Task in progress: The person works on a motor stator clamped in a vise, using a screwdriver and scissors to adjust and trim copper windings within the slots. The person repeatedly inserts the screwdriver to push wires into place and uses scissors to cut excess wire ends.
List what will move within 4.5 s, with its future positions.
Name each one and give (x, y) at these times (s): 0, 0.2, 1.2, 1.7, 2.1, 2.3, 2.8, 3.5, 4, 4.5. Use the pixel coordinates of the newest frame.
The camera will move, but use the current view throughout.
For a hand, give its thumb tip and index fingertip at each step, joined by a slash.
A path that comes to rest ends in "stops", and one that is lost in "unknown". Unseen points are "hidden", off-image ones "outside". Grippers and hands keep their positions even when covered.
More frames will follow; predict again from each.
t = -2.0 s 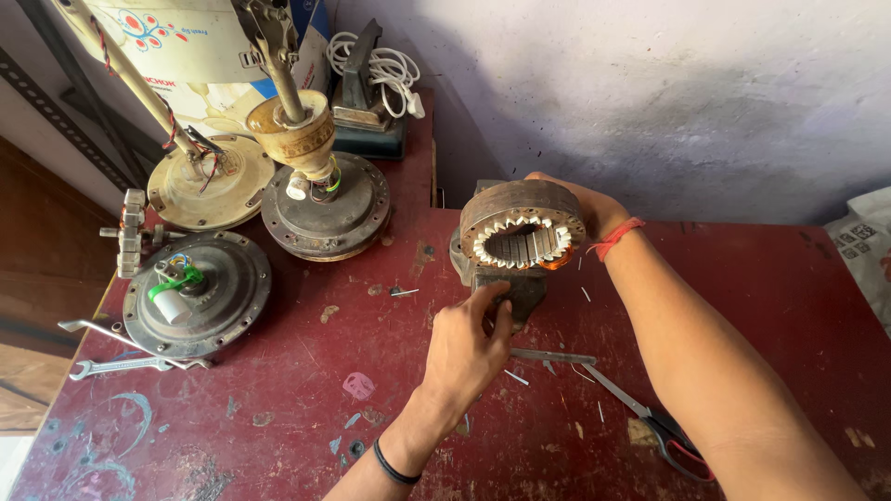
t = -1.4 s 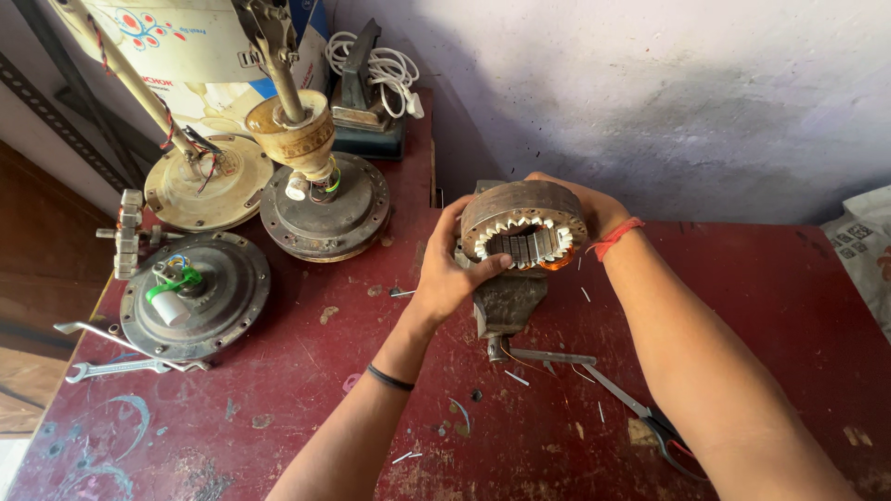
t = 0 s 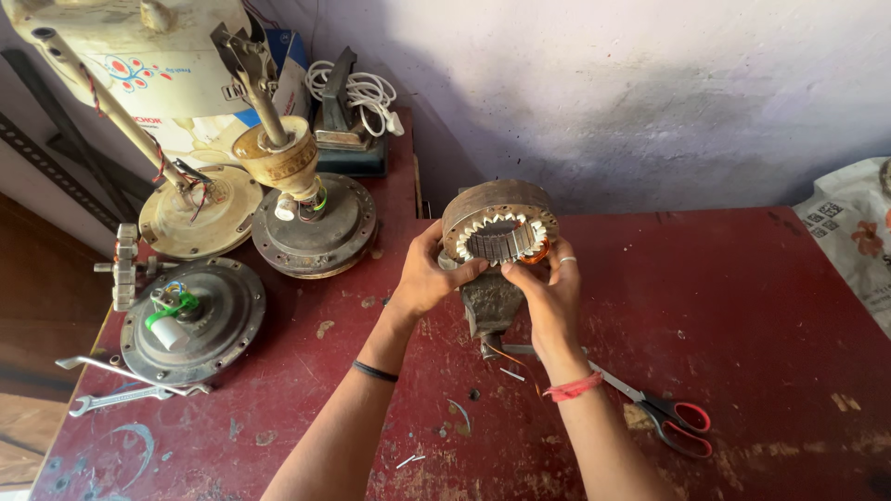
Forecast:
thin copper wire strand: (497, 349) (497, 349) (493, 335) (493, 327) (494, 321) (489, 317) (487, 341) stops
left hand: (485, 266)/(477, 229) (483, 273)/(478, 226) (484, 271)/(484, 229) (457, 267)/(476, 228) (482, 273)/(474, 221) (484, 276)/(481, 223) (470, 279)/(483, 228) (483, 272)/(483, 236) stops
right hand: (507, 267)/(531, 231) (523, 264)/(537, 234) (494, 298)/(502, 307) (502, 274)/(518, 281) (501, 271)/(510, 277) (504, 267)/(510, 273) (484, 275)/(492, 264) (481, 284)/(486, 278) (508, 273)/(515, 276) (503, 272)/(508, 275)

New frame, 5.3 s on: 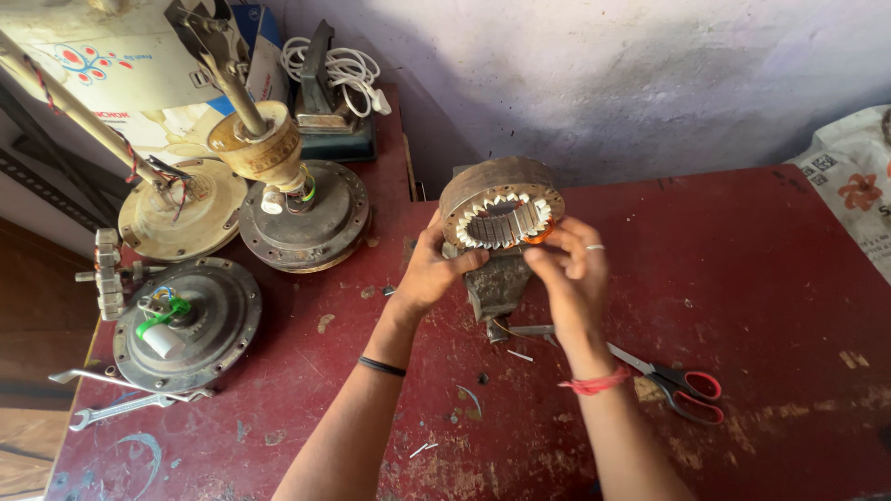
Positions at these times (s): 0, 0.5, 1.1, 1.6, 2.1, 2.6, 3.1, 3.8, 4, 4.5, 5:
scissors with red and black handles: (660, 376) (653, 379) (598, 368) (509, 351) (500, 338) (501, 339) (618, 385) (616, 401) stops
left hand: (486, 259)/(487, 220) (481, 258)/(483, 221) (481, 257)/(480, 214) (485, 259)/(484, 219) (485, 259)/(484, 217) (483, 257)/(485, 220) (483, 258)/(485, 214) (484, 256)/(478, 203) (483, 258)/(479, 203) (483, 258)/(485, 219) (485, 259)/(487, 227)
right hand: (533, 255)/(562, 223) (610, 355)/(619, 353) (580, 292)/(558, 293) (513, 278)/(497, 287) (511, 274)/(493, 278) (513, 277)/(493, 280) (606, 325)/(603, 326) (557, 261)/(554, 262) (525, 249)/(533, 253) (512, 248)/(514, 260) (519, 252)/(518, 266)

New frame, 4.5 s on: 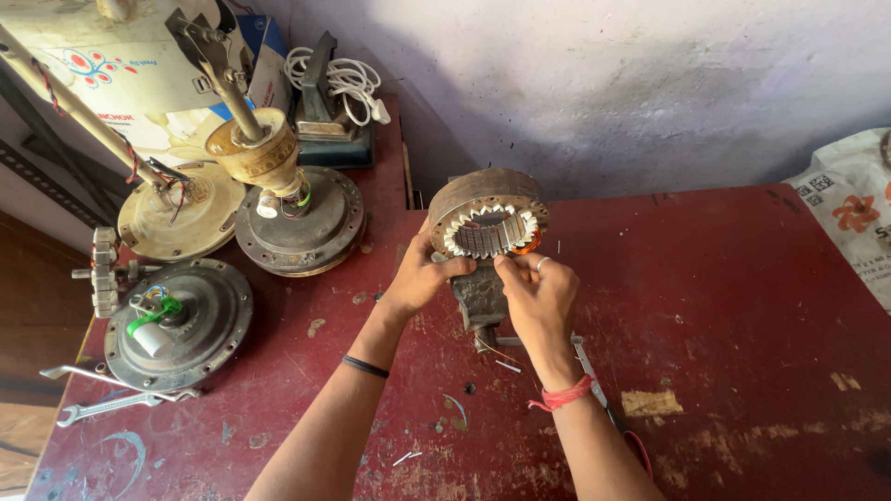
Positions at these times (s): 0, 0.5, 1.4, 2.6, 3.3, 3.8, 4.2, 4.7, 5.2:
thin copper wire strand: (486, 341) (487, 343) (509, 279) (482, 357) stops
left hand: (472, 267)/(475, 228) (473, 268)/(476, 236) (471, 268)/(475, 240) (473, 265)/(470, 219) (476, 264)/(469, 211) (467, 260)/(462, 204) (468, 262)/(464, 203) (475, 265)/(467, 206) (477, 258)/(474, 228)
right hand: (501, 258)/(502, 269) (507, 261)/(506, 275) (512, 286)/(529, 273) (532, 269)/(570, 192) (499, 255)/(502, 216) (503, 256)/(505, 219) (506, 259)/(504, 224) (503, 269)/(510, 215) (520, 307)/(526, 301)

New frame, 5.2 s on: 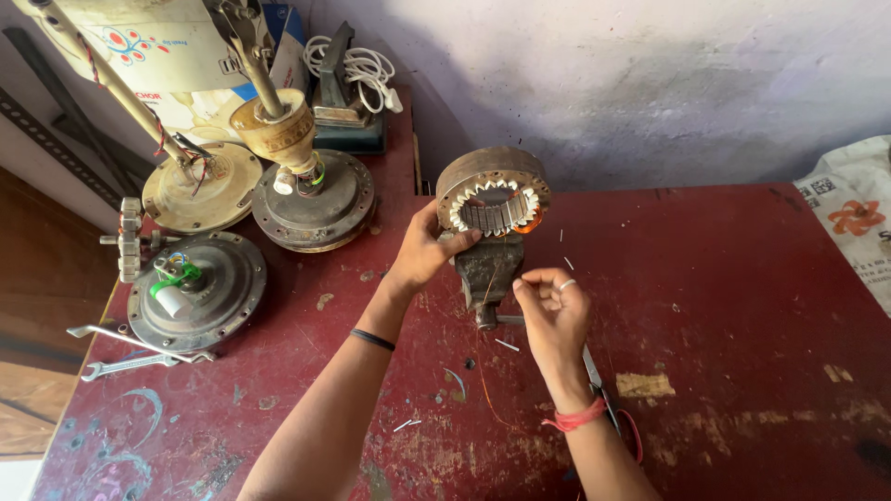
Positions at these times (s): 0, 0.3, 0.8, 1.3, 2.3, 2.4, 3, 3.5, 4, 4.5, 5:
scissors with red and black handles: (601, 397) (594, 389) (616, 388) (585, 280) (582, 265) (586, 273) (612, 392) stops
right hand: (518, 287)/(524, 281) (564, 348)/(588, 336) (596, 349)/(588, 349) (552, 261)/(551, 254) (547, 251)/(545, 246) (556, 262)/(555, 258) (537, 296)/(532, 289) (495, 254)/(495, 239) (510, 265)/(511, 244) (496, 233)/(503, 239) (500, 232)/(503, 239)

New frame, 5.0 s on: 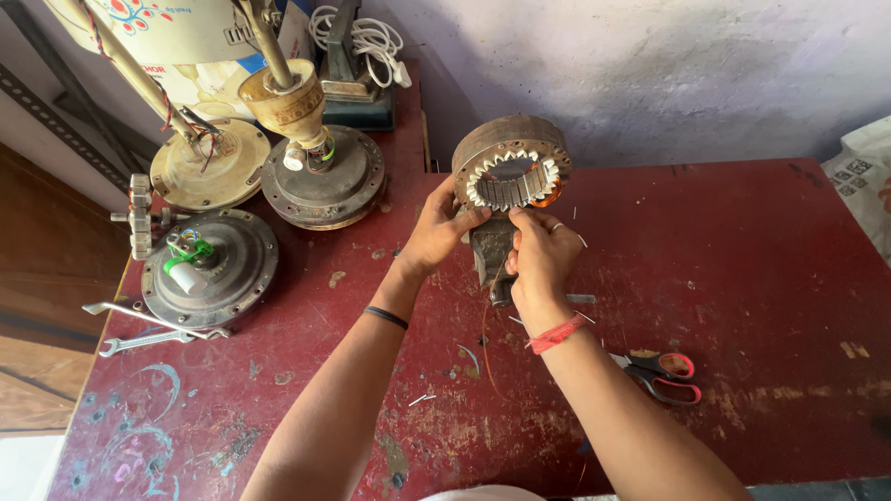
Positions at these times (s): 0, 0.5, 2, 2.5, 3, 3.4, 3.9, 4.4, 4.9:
thin copper wire strand: (484, 309) (482, 306) (480, 309) (480, 307) (481, 307) (479, 311) (482, 310) (487, 302) (509, 245)
left hand: (489, 212)/(490, 182) (490, 209)/(490, 182) (482, 206)/(485, 179) (481, 206)/(486, 181) (494, 210)/(489, 183) (488, 216)/(488, 182) (487, 219)/(487, 182) (491, 218)/(465, 167) (487, 225)/(471, 234)
right hand: (514, 209)/(517, 216) (516, 206)/(516, 213) (496, 225)/(507, 223) (489, 238)/(492, 223) (510, 245)/(505, 222) (511, 224)/(512, 222) (506, 221)/(511, 223) (513, 220)/(510, 212) (611, 175)/(606, 172)

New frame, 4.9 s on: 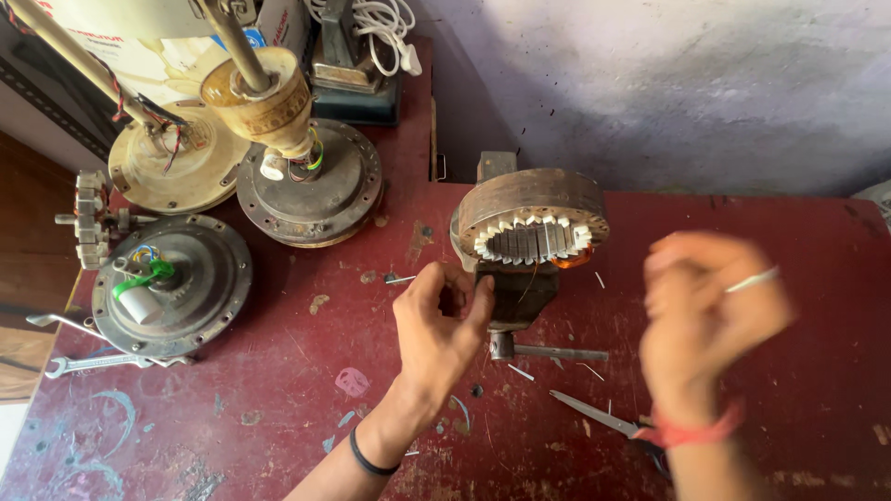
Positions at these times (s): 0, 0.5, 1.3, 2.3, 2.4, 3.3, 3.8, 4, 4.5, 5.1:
left hand: (490, 281)/(470, 291) (507, 282)/(508, 261) (489, 283)/(497, 275) (486, 286)/(495, 274) (485, 288)/(495, 275) (496, 284)/(497, 285) (505, 280)/(506, 277) (507, 275)/(507, 273) (506, 278)/(502, 278) (426, 204)/(444, 205)
right hand: (652, 246)/(646, 242) (530, 199)/(530, 208) (524, 201)/(538, 204) (504, 219)/(509, 221) (503, 223)/(509, 224) (505, 208)/(521, 215) (497, 214)/(513, 216) (506, 205)/(535, 191) (507, 209)/(523, 216) (504, 207)/(506, 211)

